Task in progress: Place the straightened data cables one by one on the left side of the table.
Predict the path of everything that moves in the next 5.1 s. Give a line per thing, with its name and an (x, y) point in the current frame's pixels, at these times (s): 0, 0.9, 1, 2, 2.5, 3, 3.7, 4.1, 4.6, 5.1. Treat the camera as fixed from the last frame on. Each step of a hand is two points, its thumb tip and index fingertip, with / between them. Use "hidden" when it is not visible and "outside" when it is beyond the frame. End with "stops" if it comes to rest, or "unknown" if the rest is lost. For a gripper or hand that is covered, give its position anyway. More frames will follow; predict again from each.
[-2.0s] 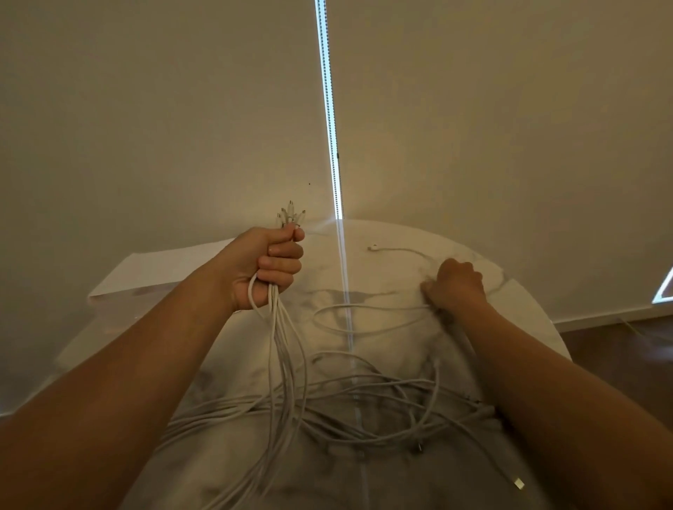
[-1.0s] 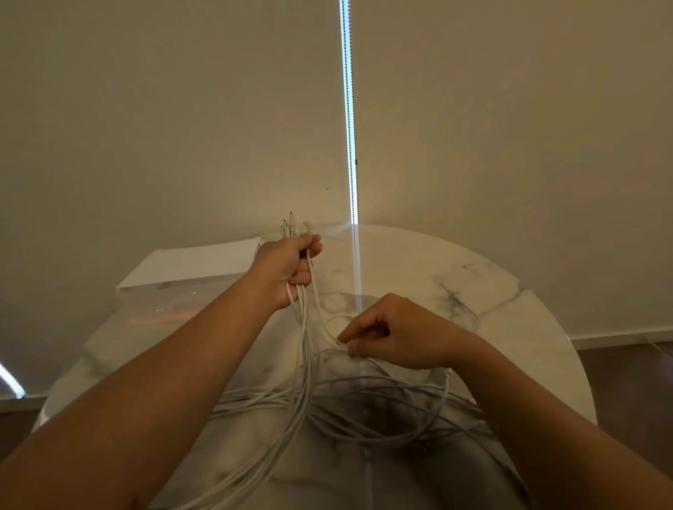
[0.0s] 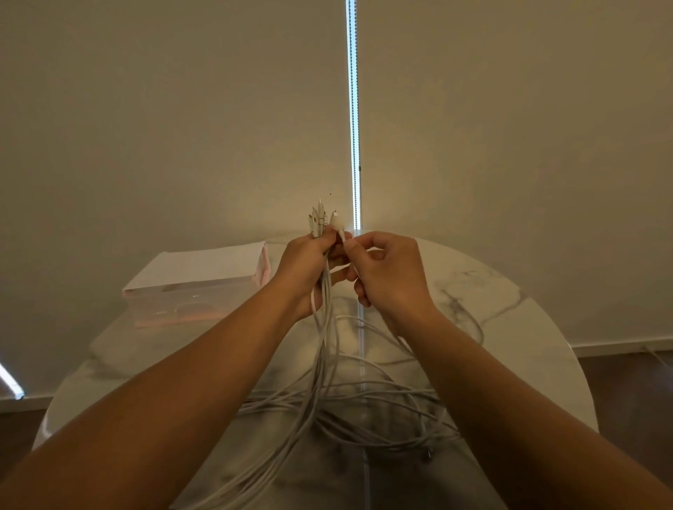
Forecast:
bundle of white data cables: (313, 405) (295, 389) (300, 392) (325, 404) (330, 406) (328, 393) (432, 385) (464, 370) (480, 378) (407, 406)
left hand: (332, 231)/(352, 240) (318, 181)/(324, 195) (315, 183)/(319, 194) (304, 169)/(305, 173) (308, 170)/(312, 179) (307, 149)/(313, 155) (259, 192)/(254, 189) (203, 197)/(195, 189) (210, 264)/(204, 268) (210, 295)/(198, 297)
right hand: (349, 239)/(342, 250) (288, 288)/(289, 299) (296, 279)/(290, 291) (303, 234)/(315, 228) (313, 257)/(334, 292) (320, 260)/(337, 248) (367, 288)/(368, 300) (404, 263)/(414, 279) (389, 307)/(429, 317) (321, 347)/(346, 350)

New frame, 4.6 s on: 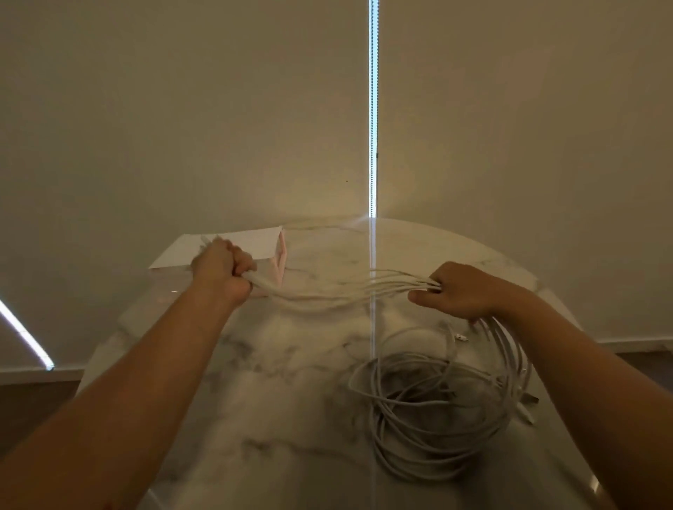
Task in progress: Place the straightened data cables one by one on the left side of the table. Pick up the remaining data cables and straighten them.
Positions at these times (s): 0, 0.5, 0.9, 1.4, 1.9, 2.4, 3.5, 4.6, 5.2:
bundle of white data cables: (494, 363) (421, 386) (394, 381) (390, 367) (387, 365) (388, 365) (388, 360) stops
left hand: (232, 245)/(228, 248) (232, 276)/(221, 277) (232, 252)/(242, 268) (284, 257)/(294, 278) (291, 257)/(300, 278) (297, 256)/(310, 270) (297, 269)/(312, 283) (303, 263)/(321, 273) (294, 262)/(307, 284)
right hand: (406, 292)/(445, 302) (339, 327)/(362, 331) (327, 336)/(331, 330) (285, 243)/(287, 246) (283, 230)/(288, 233) (281, 245)/(282, 235) (293, 255)/(291, 247) (294, 223)/(295, 226) (301, 211)/(299, 214)

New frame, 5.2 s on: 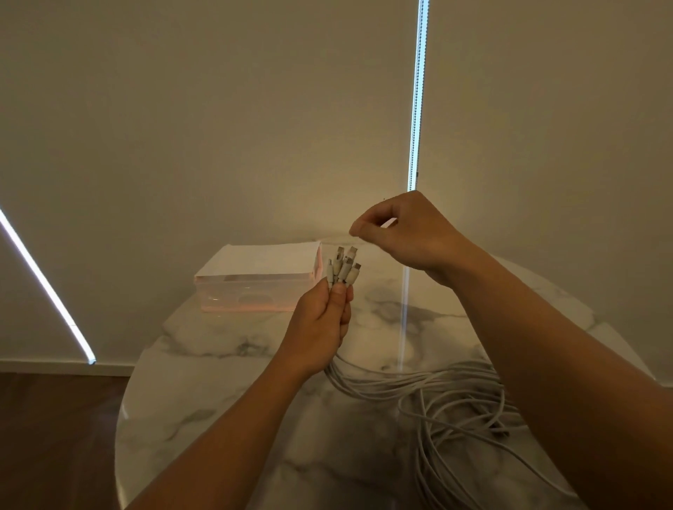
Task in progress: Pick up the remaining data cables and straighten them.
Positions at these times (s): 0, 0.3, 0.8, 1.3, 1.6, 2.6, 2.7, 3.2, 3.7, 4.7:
bundle of white data cables: (442, 391) (441, 392) (437, 392) (436, 391) (438, 390) (463, 413) (463, 411) (472, 412) (525, 409) (508, 353)
left hand: (340, 280)/(353, 304) (344, 281)/(356, 304) (348, 286)/(359, 305) (346, 286)/(361, 304) (335, 277)/(352, 304) (263, 323)/(262, 321) (265, 330)/(272, 332) (307, 310)/(313, 340) (378, 281)/(361, 293) (278, 333)/(254, 341)
right hand: (351, 230)/(349, 233) (327, 267)/(326, 252) (332, 266)/(333, 266) (337, 255)/(339, 255) (339, 236)/(345, 234) (381, 312)/(387, 338) (387, 301)/(397, 327) (378, 313)/(394, 336) (392, 287)/(413, 315) (431, 289)/(463, 313)

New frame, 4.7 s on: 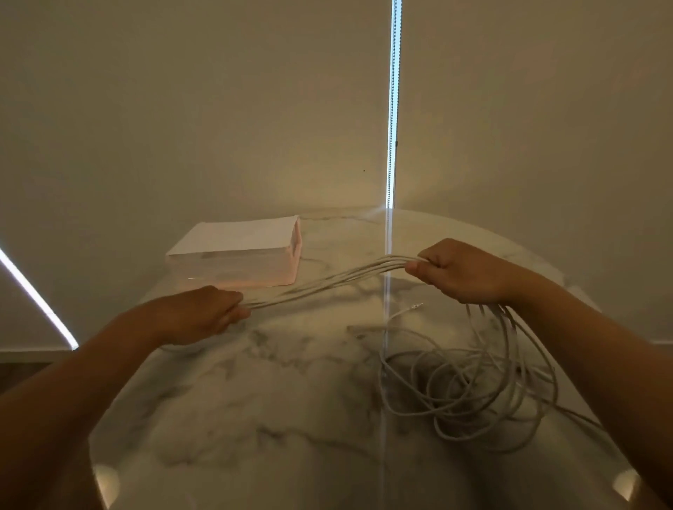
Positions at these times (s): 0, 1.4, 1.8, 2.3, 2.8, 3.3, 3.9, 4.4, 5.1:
bundle of white data cables: (478, 315) (373, 236) (352, 193) (332, 193) (328, 178) (314, 185) (303, 186) (300, 185) (296, 184)
left hand: (251, 307)/(229, 317) (308, 191)/(299, 211) (278, 171)/(271, 196) (255, 164)/(254, 190) (278, 163)/(275, 191) (258, 159)/(255, 187) (218, 150)/(228, 176) (223, 157)/(230, 184) (257, 165)/(259, 195)
right hand: (404, 257)/(435, 279) (384, 275)/(423, 282) (407, 252)/(429, 274) (428, 270)/(446, 287) (354, 238)/(375, 220) (353, 229)/(371, 235) (432, 276)/(439, 279) (466, 252)/(464, 266) (311, 206)/(327, 229)

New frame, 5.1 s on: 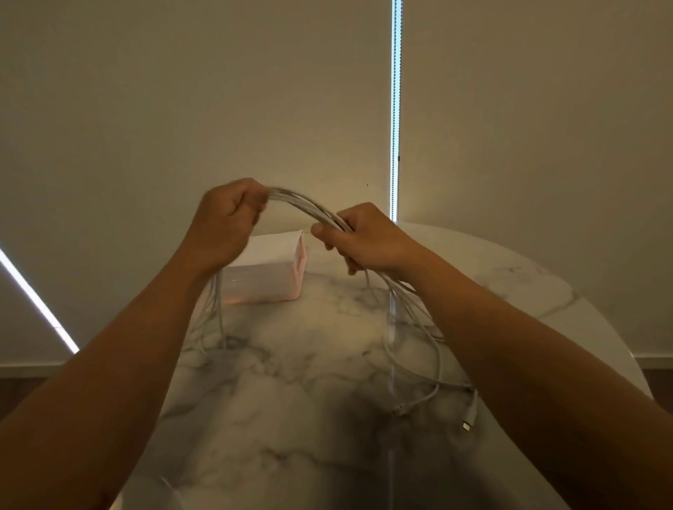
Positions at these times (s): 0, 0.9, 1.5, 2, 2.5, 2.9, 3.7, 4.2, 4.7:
bundle of white data cables: (300, 202) (270, 186) (270, 183) (332, 222) (324, 243) (328, 261) (386, 433) (331, 466) (275, 469)
left hand: (262, 184)/(263, 214) (163, 139)/(182, 170) (172, 142)/(190, 176) (304, 205)/(297, 228) (310, 243)/(314, 247) (266, 275)/(305, 306) (238, 280)/(264, 302) (165, 298)/(179, 307) (267, 264)/(260, 290)
right hand: (315, 224)/(330, 246) (428, 278)/(466, 291) (443, 273)/(472, 289) (379, 287)/(388, 204) (325, 248)/(338, 263) (333, 266)/(355, 271) (277, 380)/(300, 401) (295, 486)/(336, 508) (333, 374)/(353, 394)

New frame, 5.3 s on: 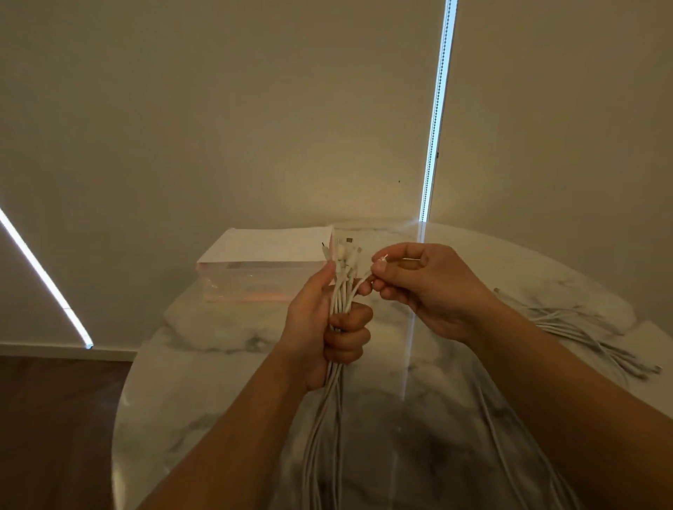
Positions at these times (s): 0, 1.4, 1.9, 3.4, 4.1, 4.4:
left hand: (335, 261)/(365, 297) (350, 275)/(366, 307) (342, 275)/(352, 308) (358, 282)/(359, 324) (355, 280)/(361, 313) (365, 286)/(368, 323)
right hand: (374, 268)/(371, 266) (362, 263)/(359, 262) (358, 227)/(362, 239) (338, 238)/(350, 244) (337, 241)/(359, 272) (343, 249)/(350, 264)

